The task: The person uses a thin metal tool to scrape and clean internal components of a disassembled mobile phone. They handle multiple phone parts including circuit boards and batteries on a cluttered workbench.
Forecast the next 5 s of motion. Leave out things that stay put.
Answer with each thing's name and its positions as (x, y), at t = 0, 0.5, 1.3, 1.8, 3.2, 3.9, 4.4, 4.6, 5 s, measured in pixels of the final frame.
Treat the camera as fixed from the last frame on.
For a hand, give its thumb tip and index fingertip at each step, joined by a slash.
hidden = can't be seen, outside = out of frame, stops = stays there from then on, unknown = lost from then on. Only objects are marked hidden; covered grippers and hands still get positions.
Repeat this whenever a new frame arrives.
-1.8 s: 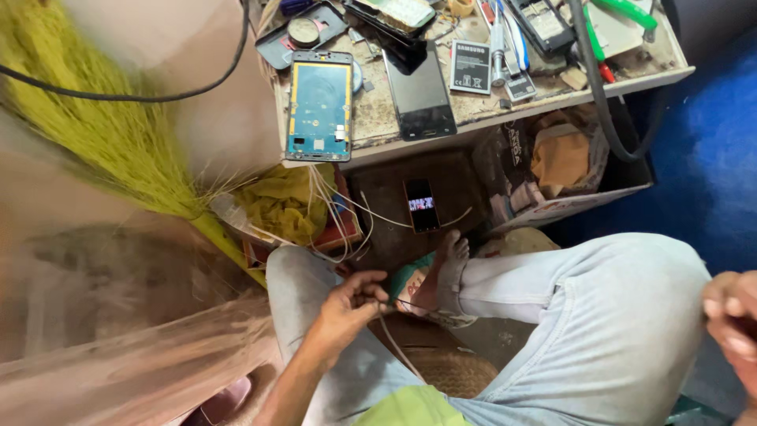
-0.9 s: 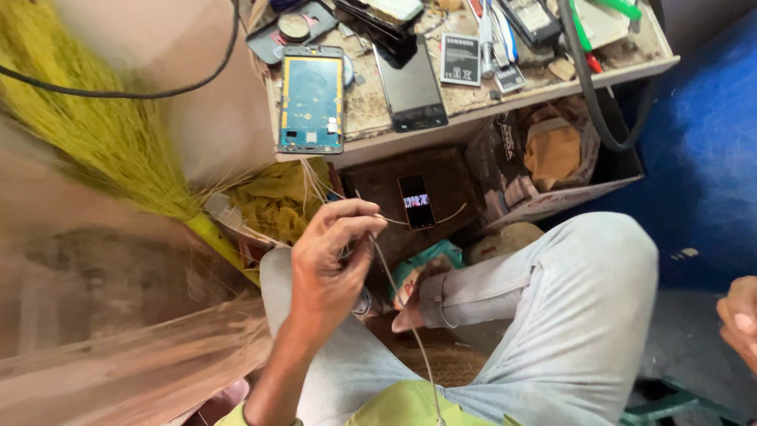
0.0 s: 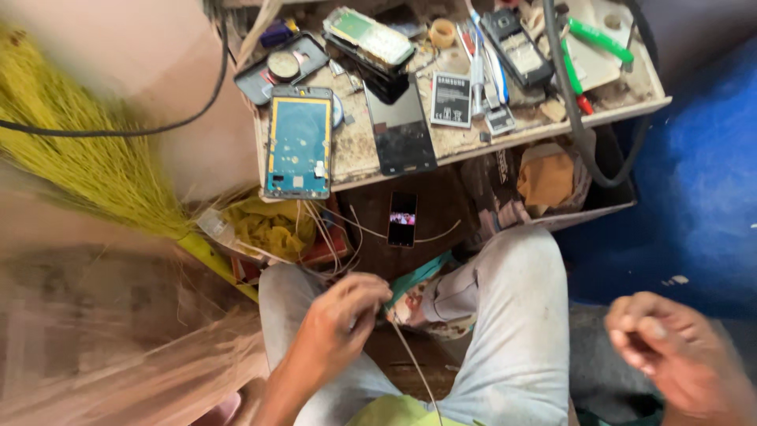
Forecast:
black phone display panel with copper back: (399, 125) (399, 125) (399, 125) (399, 125) (394, 136) (423, 156) (340, 199) (328, 194) (362, 210)
left hand: (372, 311)/(384, 294) (366, 332)/(372, 314) (497, 343)/(483, 348) (441, 322)/(431, 324) (258, 221)/(260, 222) (294, 268)/(289, 261) (350, 226)/(396, 187) (331, 217)/(410, 186) (343, 218)/(406, 182)
right hand: (648, 321)/(629, 327) (531, 309)/(565, 321) (537, 324)/(553, 349) (559, 315)/(574, 337) (447, 199)/(430, 213) (472, 221)/(461, 235) (390, 315)/(404, 297) (431, 288)/(438, 287) (435, 266)/(427, 275)

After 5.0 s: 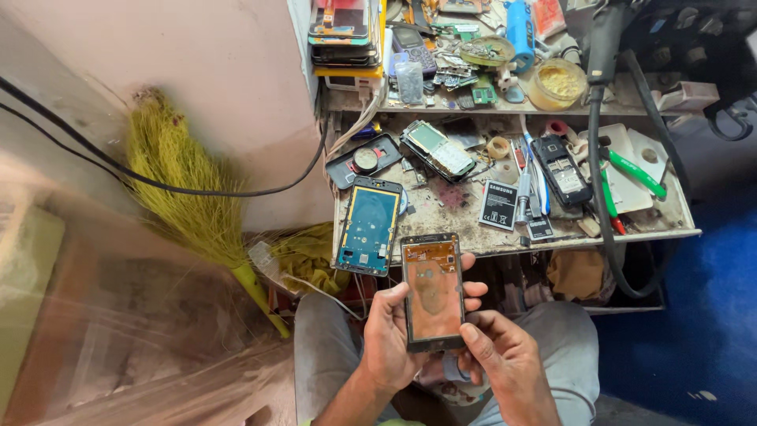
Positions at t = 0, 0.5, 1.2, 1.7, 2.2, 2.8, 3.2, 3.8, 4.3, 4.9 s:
teal phone body with yellow tape edging: (368, 226) (368, 226) (368, 226) (368, 226) (368, 226) (368, 226) (368, 226) (368, 222) (368, 227) (380, 285)
black phone display panel with copper back: (433, 292) (439, 291) (442, 291) (440, 294) (440, 294) (453, 271) (454, 251) (459, 233) stops
left hand: (403, 282)/(458, 258) (408, 279)/(462, 261) (409, 279)/(465, 264) (409, 281)/(463, 265) (409, 279)/(465, 267) (362, 305)/(388, 302) (316, 292)/(336, 291) (348, 271)/(365, 281) (352, 273)/(368, 280) (334, 332)/(341, 330)
right hand: (469, 329)/(459, 334) (473, 325)/(460, 336) (474, 326)/(459, 333) (473, 328)/(459, 336) (473, 328)/(460, 336) (485, 309)/(473, 313) (490, 282)/(477, 287) (497, 264)/(487, 270) (503, 262)/(488, 270) (474, 315)/(469, 308)

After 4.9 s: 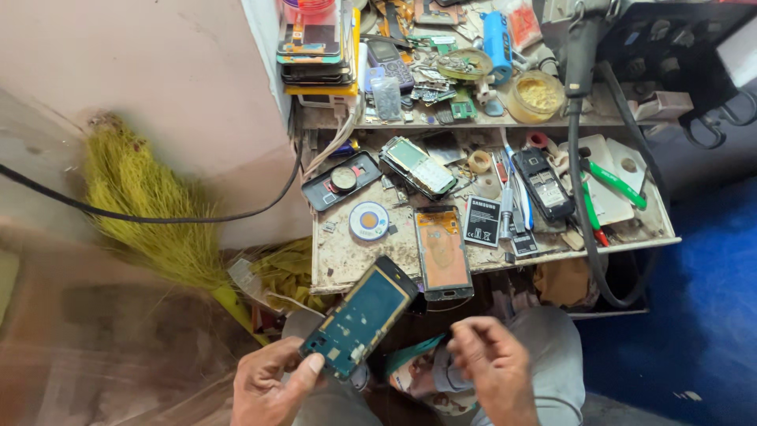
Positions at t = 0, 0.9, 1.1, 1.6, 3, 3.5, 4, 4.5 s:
teal phone body with yellow tape edging: (360, 317) (351, 313) (380, 329) (391, 301) (387, 305) (371, 304) (297, 302) (265, 303)
left hand: (317, 362)/(324, 359) (309, 310)/(316, 299) (343, 297)/(353, 296) (396, 342)/(399, 336) (391, 333)/(396, 321) (379, 348)/(373, 318) (318, 347)/(307, 318) (292, 344)/(285, 326)
right hand: (461, 334)/(455, 326) (450, 334)/(433, 318) (434, 348)/(415, 331) (434, 338)/(420, 322) (436, 335)/(420, 318) (433, 339)/(426, 323) (466, 288)/(468, 290) (471, 298)/(478, 289)

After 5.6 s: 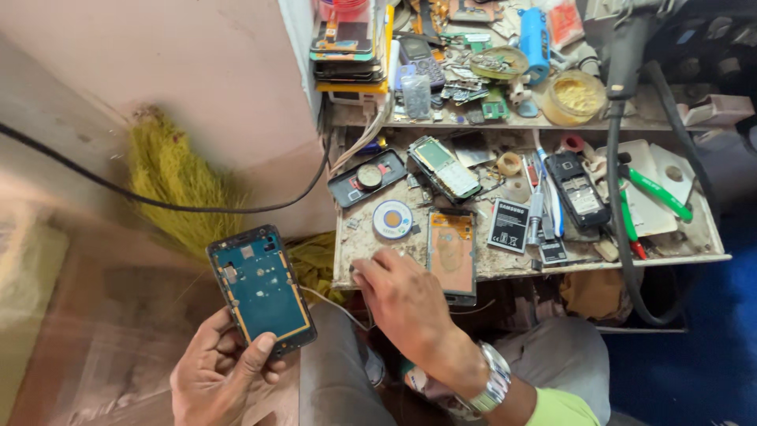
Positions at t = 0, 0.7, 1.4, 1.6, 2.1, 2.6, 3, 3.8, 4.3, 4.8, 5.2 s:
teal phone body with yellow tape edging: (263, 293) (244, 302) (222, 293) (257, 282) (297, 263) (364, 257) (353, 262) (358, 266) (359, 263) (358, 264) (355, 277)
Samsung phone battery: (509, 226) (509, 226) (509, 226) (509, 226) (509, 226) (509, 226) (506, 226) (499, 225) (504, 218) (500, 221) (596, 197)
left hand: (267, 340)/(250, 305) (254, 348)/(237, 320) (237, 339)/(218, 310) (271, 335)/(252, 299) (307, 315)/(292, 277) (365, 297)/(355, 262) (359, 307)/(328, 259) (351, 309)/(319, 266) (351, 305)/(324, 265) (343, 306)/(332, 270) (342, 321)/(344, 293)
right hand: (360, 280)/(358, 268) (469, 314)/(471, 303) (484, 341)/(482, 332) (477, 354)/(476, 345) (488, 353)/(485, 347) (507, 301)/(509, 288) (452, 212)/(486, 166) (491, 254)/(510, 227) (495, 246)/(503, 208) (493, 248)/(493, 185) (605, 211)/(568, 157)

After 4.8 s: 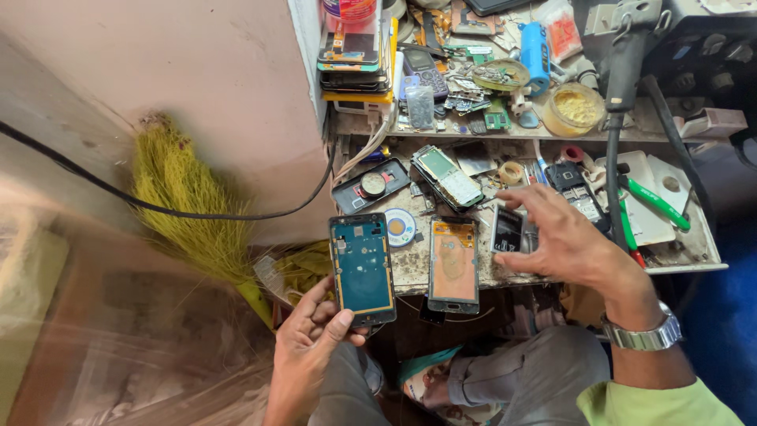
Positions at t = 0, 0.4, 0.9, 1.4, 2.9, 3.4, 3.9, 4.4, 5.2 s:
teal phone body with yellow tape edging: (363, 270) (361, 284) (381, 335) (349, 338) (357, 341) (357, 342) (366, 350) (389, 358) (383, 376)
Samsung phone battery: (507, 230) (607, 207) (444, 367) (448, 363) (435, 333) (395, 361) (375, 365) (397, 379) hidden
left hand: (348, 313)/(337, 276) (346, 328)/(349, 299) (383, 361)/(349, 304) (296, 314)/(371, 286) (305, 324)/(367, 285) (302, 326)/(361, 285) (365, 370)/(381, 304) (378, 379)/(404, 315) (364, 375)/(385, 317)
right hand: (500, 257)/(500, 193) (618, 222)/(579, 167) (409, 365)/(405, 323) (439, 365)/(427, 354) (456, 332)/(430, 328) (419, 378)/(408, 356) (377, 407)/(372, 377) (401, 387)/(413, 375) (412, 387)/(396, 411)

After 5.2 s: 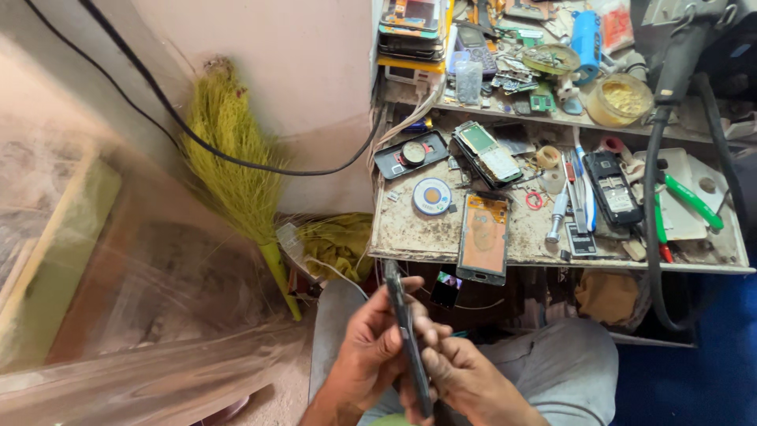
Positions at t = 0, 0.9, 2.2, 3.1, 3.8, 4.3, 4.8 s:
teal phone body with yellow tape edging: (408, 337) (392, 282) (439, 289) (463, 303) (446, 308) (439, 307) (391, 295)
black phone display panel with copper back: (484, 238) (492, 270) (552, 316) (507, 342) (497, 344) (551, 293) (547, 138)
left hand: (396, 328)/(416, 281) (388, 283)/(390, 263) (425, 296)/(398, 236) (460, 318)/(471, 313) (455, 322)/(453, 319) (436, 316)/(411, 261) (380, 284)/(376, 262)
right hand: (433, 353)/(414, 374) (506, 310)/(489, 302) (590, 322)/(531, 291) (494, 343)/(501, 302) (493, 347)/(497, 324) (559, 290)/(556, 267) (547, 156)/(551, 150)

